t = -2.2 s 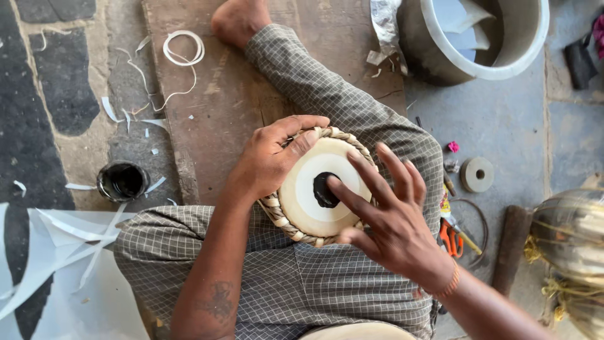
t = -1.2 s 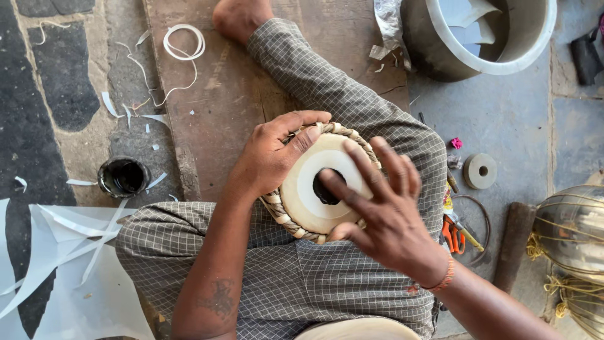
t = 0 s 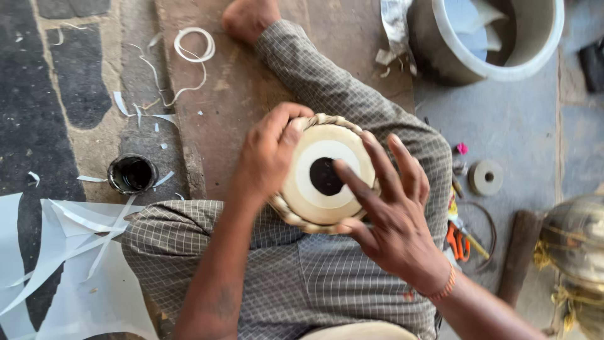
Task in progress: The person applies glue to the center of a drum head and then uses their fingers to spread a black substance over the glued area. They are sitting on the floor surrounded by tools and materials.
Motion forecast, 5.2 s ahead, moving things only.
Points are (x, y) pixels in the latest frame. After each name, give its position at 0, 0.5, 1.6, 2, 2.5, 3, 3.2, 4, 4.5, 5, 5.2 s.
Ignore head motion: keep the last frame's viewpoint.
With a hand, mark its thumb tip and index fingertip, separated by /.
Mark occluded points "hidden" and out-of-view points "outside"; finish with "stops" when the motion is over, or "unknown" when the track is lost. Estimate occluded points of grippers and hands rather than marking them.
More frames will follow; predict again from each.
small tabla drum with laced rim: (325, 175) (329, 185) (330, 183) (332, 184) (335, 180) (329, 187) (329, 189) (331, 191) (331, 185) (336, 183) (335, 188)
left hand: (301, 118)/(305, 114) (320, 130)/(329, 120) (318, 129)/(328, 120) (319, 128)/(329, 120) (311, 127)/(312, 121) (323, 131)/(331, 123) (325, 132)/(332, 121) (326, 131)/(332, 120) (323, 129)/(331, 119) (329, 127)/(338, 119) (327, 132)/(335, 120)
right hand: (338, 228)/(340, 171) (348, 258)/(338, 193) (331, 250)/(330, 188) (328, 249)/(327, 186) (345, 226)/(348, 170) (366, 231)/(356, 164) (355, 252)/(338, 187) (352, 262)/(333, 194) (344, 253)/(335, 185) (339, 260)/(333, 192) (352, 248)/(343, 181)

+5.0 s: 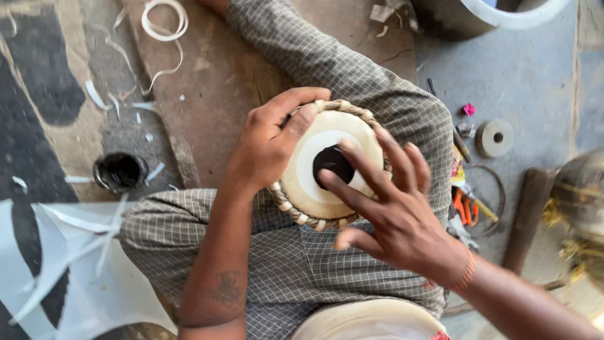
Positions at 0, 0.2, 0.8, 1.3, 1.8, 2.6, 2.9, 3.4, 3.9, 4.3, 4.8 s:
small jar of black paste: (120, 172) (120, 172) (120, 172) (177, 225) outside (268, 318) (102, 201) (100, 164) (115, 178) (153, 212) (206, 239)
left hand: (312, 106)/(324, 95) (310, 111)/(319, 97) (146, 198)/(77, 148) (209, 253)/(148, 185) outside/(267, 275) outside/(214, 246) (148, 212)/(42, 177) (137, 177)/(59, 144) (158, 195)/(64, 146) (195, 229)/(106, 171) (230, 264)/(169, 197)
right hand: (334, 247)/(324, 176) (346, 234)/(333, 163) (401, 268)/(385, 195) outside/(349, 283) outside/(335, 322) outside/(358, 260) (348, 245)/(327, 173) (337, 237)/(324, 162) (348, 228)/(342, 149) (326, 233)/(316, 163) (329, 253)/(315, 180)

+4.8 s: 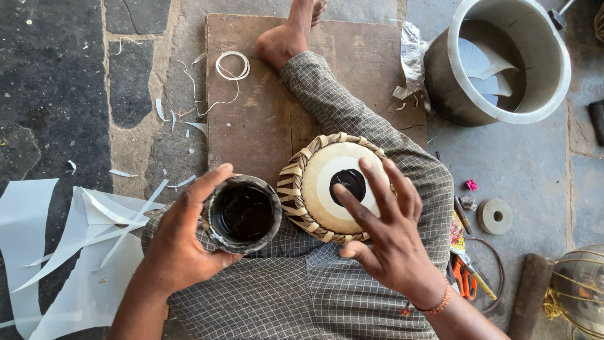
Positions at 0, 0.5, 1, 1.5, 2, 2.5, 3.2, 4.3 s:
small jar of black paste: (242, 213) (258, 230) (278, 234) (208, 179) (156, 160) (164, 167) (164, 157) (164, 157)
left hand: (248, 252)/(223, 172) (269, 272)/(244, 182) (263, 278)/(237, 175) (213, 222)/(186, 149) (175, 171)/(137, 146) (183, 181)/(143, 148) (278, 146)/(275, 112) (338, 133)/(345, 126)
right hand: (341, 250)/(338, 188) (362, 290)/(345, 208) (331, 330)/(316, 254) (357, 260)/(347, 196) (343, 241)/(338, 182) (350, 245)/(346, 186) (357, 241)/(348, 180) (350, 236)/(347, 181)

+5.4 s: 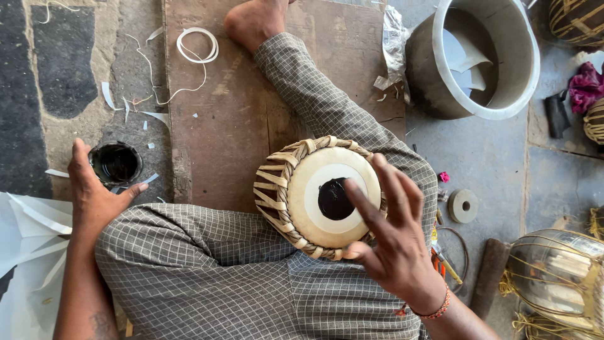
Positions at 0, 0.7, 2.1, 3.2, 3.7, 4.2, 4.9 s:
small jar of black paste: (116, 164) (212, 245) (58, 174) (104, 177) stops
left hand: (146, 187)/(73, 138) (244, 289)/(165, 180) (103, 183)/(10, 151) (93, 209)/(20, 163) (306, 147)/(297, 106) (339, 140)/(342, 132) (336, 135)/(341, 127)
right hand: (346, 251)/(347, 183) outside/(307, 278) (339, 260)/(335, 192) (362, 260)/(345, 198) (355, 259)/(340, 196) (342, 267)/(334, 199) (333, 263)/(332, 199)

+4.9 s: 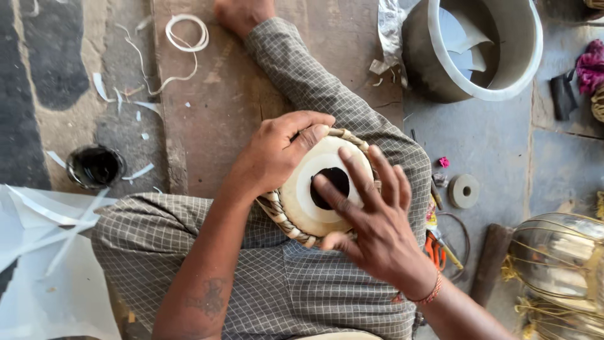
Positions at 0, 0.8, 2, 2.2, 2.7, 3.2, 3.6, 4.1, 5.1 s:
small jar of black paste: (95, 166) (95, 166) (95, 166) (95, 166) (91, 162) (192, 251) (94, 181) (84, 179) (82, 176)
left hand: (326, 125)/(333, 118) (327, 130)/(331, 123) (328, 123)/(330, 109) (180, 123)/(155, 90) (129, 169)/(46, 134) (246, 274)/(111, 173) (155, 206)/(12, 157) (116, 187)/(32, 164) (330, 125)/(332, 111)
right hand: (323, 255)/(323, 190) (364, 257)/(350, 189) (368, 251)/(349, 189) (394, 251)/(377, 187) (392, 305)/(364, 231) outside/(237, 240) (358, 303)/(339, 209) (342, 256)/(330, 190) (344, 255)/(333, 189)

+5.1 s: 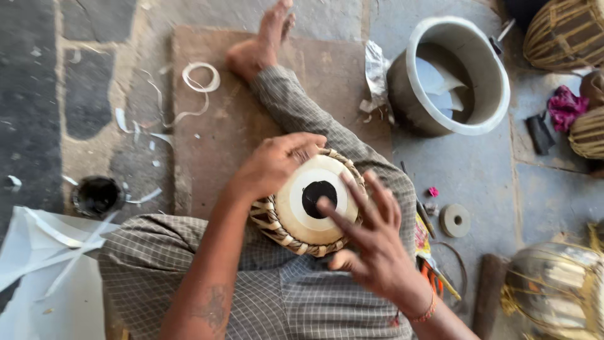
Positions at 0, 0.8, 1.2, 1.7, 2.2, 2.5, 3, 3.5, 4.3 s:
small tabla drum with laced rim: (312, 200) (315, 203) (317, 198) (318, 200) (315, 202) (316, 202) (317, 196) (322, 216) (311, 203)
left hand: (321, 143)/(323, 132) (318, 146)/(324, 141) (318, 145)/(325, 141) (319, 145)/(326, 140) (316, 146)/(323, 141) (317, 147)/(324, 143) (293, 160)/(279, 137) (249, 289)/(224, 243) (299, 152)/(306, 141)
right hand: (333, 258)/(324, 200) (322, 259)/(318, 200) (318, 264)/(317, 206) (321, 250)/(321, 197) (323, 253)/(324, 198) (321, 248)/(322, 196) (344, 204)/(354, 149) (366, 202)/(388, 147) (343, 246)/(337, 187)

